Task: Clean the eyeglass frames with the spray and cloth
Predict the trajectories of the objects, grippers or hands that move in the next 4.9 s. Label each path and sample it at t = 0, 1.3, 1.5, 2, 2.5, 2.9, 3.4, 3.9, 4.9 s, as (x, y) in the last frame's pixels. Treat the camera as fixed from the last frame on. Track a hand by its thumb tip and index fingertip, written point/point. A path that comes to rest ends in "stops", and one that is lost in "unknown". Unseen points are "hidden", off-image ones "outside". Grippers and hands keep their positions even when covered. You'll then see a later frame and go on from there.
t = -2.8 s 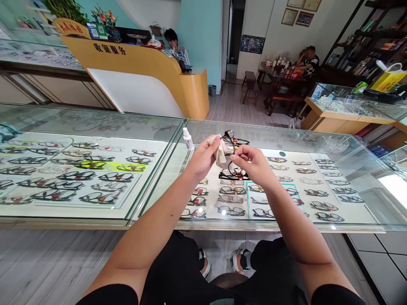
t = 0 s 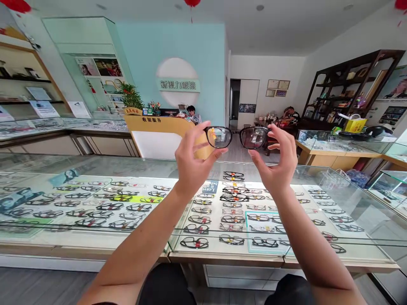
black eyeglasses: (237, 136) hidden hidden hidden (267, 114) (236, 158) (229, 165) (226, 163) (231, 166)

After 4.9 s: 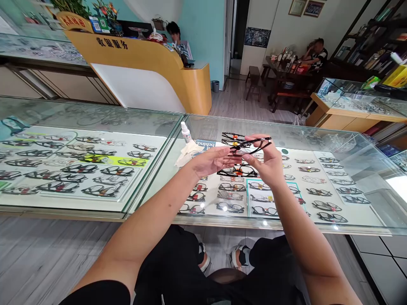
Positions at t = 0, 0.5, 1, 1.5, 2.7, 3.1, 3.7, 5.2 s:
black eyeglasses: (249, 145) (247, 144) (248, 141) (253, 141) (248, 121) (235, 127) (236, 133) (236, 133)
left hand: (230, 150)/(239, 152) (230, 147)/(242, 159) (231, 146)/(241, 154) (236, 149)/(233, 144) (212, 124)/(208, 144) (202, 121)/(195, 144) (205, 124)/(199, 144) unknown
right hand: (243, 155)/(245, 143) (243, 158)/(243, 145) (246, 153)/(249, 152) (249, 148)/(249, 149) (250, 124)/(250, 124) (239, 125)/(241, 126) (249, 135)/(252, 135) (273, 164)/(279, 156)

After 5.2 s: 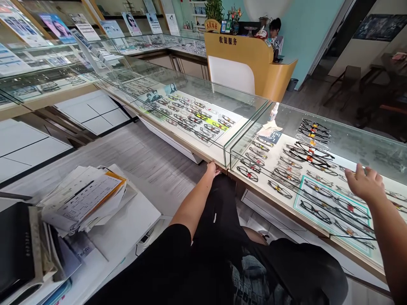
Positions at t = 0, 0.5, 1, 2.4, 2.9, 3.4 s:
display case drawer: hidden (189, 153) hidden (180, 169) (176, 170) (171, 172)
right hand: (347, 166)/(358, 165) (349, 166)/(359, 164) (349, 166)/(357, 165) (349, 169)/(358, 164) (347, 169)/(357, 165) (345, 155)/(355, 157)

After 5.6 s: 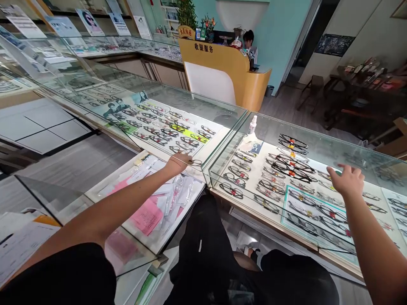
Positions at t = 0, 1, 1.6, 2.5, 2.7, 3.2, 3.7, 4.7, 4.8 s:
black eyeglasses: (192, 163) (229, 138) (230, 138) (226, 135) stops
black eyeglasses: (293, 141) (293, 141) (293, 141) (293, 141) (293, 141) (297, 140) (293, 140) (178, 196) (184, 186)
left hand: (194, 159)/(193, 162) (226, 137)/(227, 139) (226, 137)/(228, 137) unknown
right hand: (330, 166)/(340, 166) (338, 171)/(347, 171) (338, 171)/(348, 172) (328, 166)/(339, 165) (326, 164)/(336, 165) (323, 162)/(333, 163) (324, 162)/(332, 163) (331, 165)/(340, 164) (332, 165)/(341, 164)

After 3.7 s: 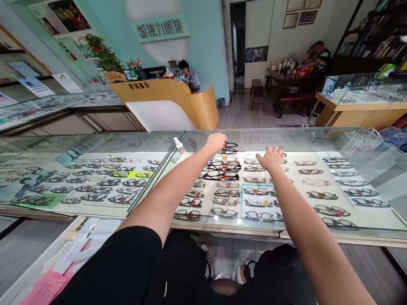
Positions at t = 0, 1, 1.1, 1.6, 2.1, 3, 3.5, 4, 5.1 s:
black eyeglasses: (228, 145) (109, 262) (122, 243) (148, 192) (171, 170) (171, 167) (168, 169) stops
left hand: (224, 143)/(224, 144) (107, 263)/(110, 258) (115, 247)/(118, 243) (147, 193)/(149, 192) (171, 171)/(173, 171) (172, 171)/(172, 168) (142, 226)/(140, 226) (179, 194)/(178, 196) (215, 146)/(216, 146)
right hand: (258, 154)/(267, 151) (264, 154)/(273, 149) (264, 154)/(274, 149) (267, 153)/(278, 149) (268, 154)/(280, 150) (267, 154)/(280, 151) (265, 155)/(276, 148) (263, 154)/(273, 148) (261, 154)/(270, 149)

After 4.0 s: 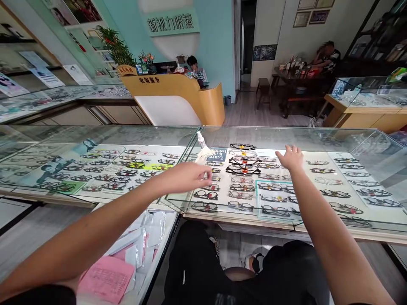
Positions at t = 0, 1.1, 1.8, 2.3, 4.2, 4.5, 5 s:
black eyeglasses: (243, 147) (242, 140) (139, 242) (159, 197) (177, 168) (179, 167) hidden
left hand: (209, 181)/(206, 184) (234, 140)/(235, 141) (135, 246)/(134, 244) (160, 197)/(158, 198) (186, 177)/(185, 172) (156, 227)/(156, 225) (209, 182)/(207, 187)

